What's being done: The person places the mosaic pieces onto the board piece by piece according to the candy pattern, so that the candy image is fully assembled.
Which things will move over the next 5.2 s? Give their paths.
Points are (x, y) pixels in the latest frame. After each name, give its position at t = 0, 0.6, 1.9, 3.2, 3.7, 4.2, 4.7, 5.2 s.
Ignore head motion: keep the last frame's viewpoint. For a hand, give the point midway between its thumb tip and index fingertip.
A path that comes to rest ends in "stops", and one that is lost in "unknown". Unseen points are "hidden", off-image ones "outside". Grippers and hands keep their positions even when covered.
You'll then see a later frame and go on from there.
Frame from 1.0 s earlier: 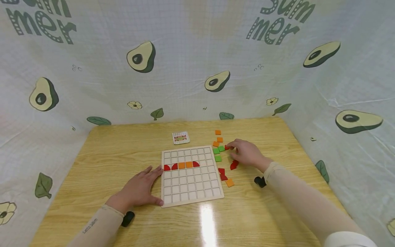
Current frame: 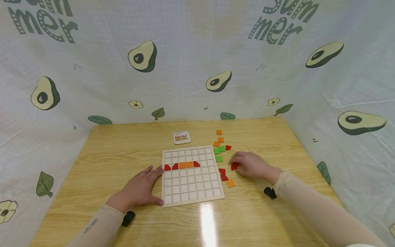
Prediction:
red quarter-circle tile: (234, 167) (234, 167) (223, 158) (203, 163) stops
right hand: (235, 168) (234, 170) (224, 160) (205, 165) (205, 165) (206, 165) (209, 163) (221, 158)

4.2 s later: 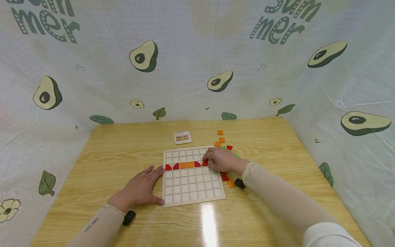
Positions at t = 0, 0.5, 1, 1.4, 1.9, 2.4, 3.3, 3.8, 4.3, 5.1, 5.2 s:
orange square tile: (218, 144) (218, 144) (218, 144) (218, 144) (218, 144) (218, 144) (217, 146) (220, 147) (200, 158) (172, 175) (172, 175)
right hand: (207, 165) (210, 163) (222, 158) (236, 154) (231, 150) (220, 145) (218, 147) (221, 149) (199, 160) (171, 176) (170, 176)

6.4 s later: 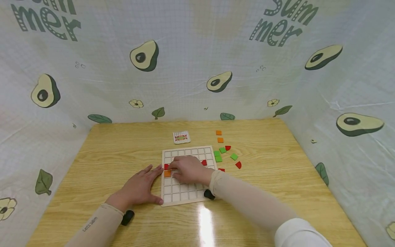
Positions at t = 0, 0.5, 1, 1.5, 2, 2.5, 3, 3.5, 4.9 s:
green square tile: (234, 156) (234, 156) (234, 156) (234, 156) (233, 157) (233, 156) (228, 156) (203, 157) (175, 173)
right hand: (171, 174) (214, 162) (237, 157) (236, 158) (236, 159) (236, 159) (230, 158) (204, 159) (175, 174)

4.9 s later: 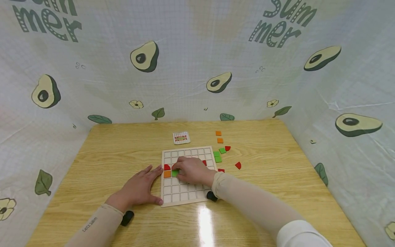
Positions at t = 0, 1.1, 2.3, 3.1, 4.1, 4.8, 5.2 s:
green square tile: (218, 159) (218, 159) (219, 161) (221, 160) (220, 159) (188, 168) (183, 172)
right hand: (175, 175) (222, 160) (221, 163) (224, 162) (222, 160) (188, 170) (183, 175)

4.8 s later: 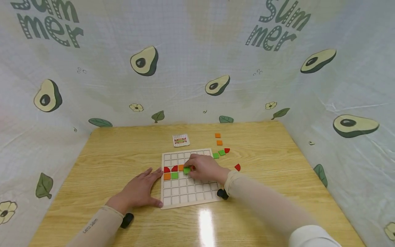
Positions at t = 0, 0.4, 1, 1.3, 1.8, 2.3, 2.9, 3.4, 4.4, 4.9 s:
right hand: (188, 172) (183, 176) (184, 175) (196, 167) (219, 156) (222, 156) (224, 158) (226, 159) (226, 161) (221, 161)

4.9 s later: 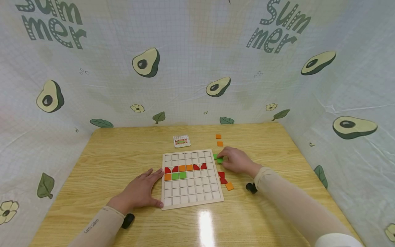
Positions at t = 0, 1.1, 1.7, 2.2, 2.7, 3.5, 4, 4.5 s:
green square tile: (220, 161) (191, 174) stops
right hand: (222, 162) (191, 175) (190, 176) (203, 167) (219, 158) stops

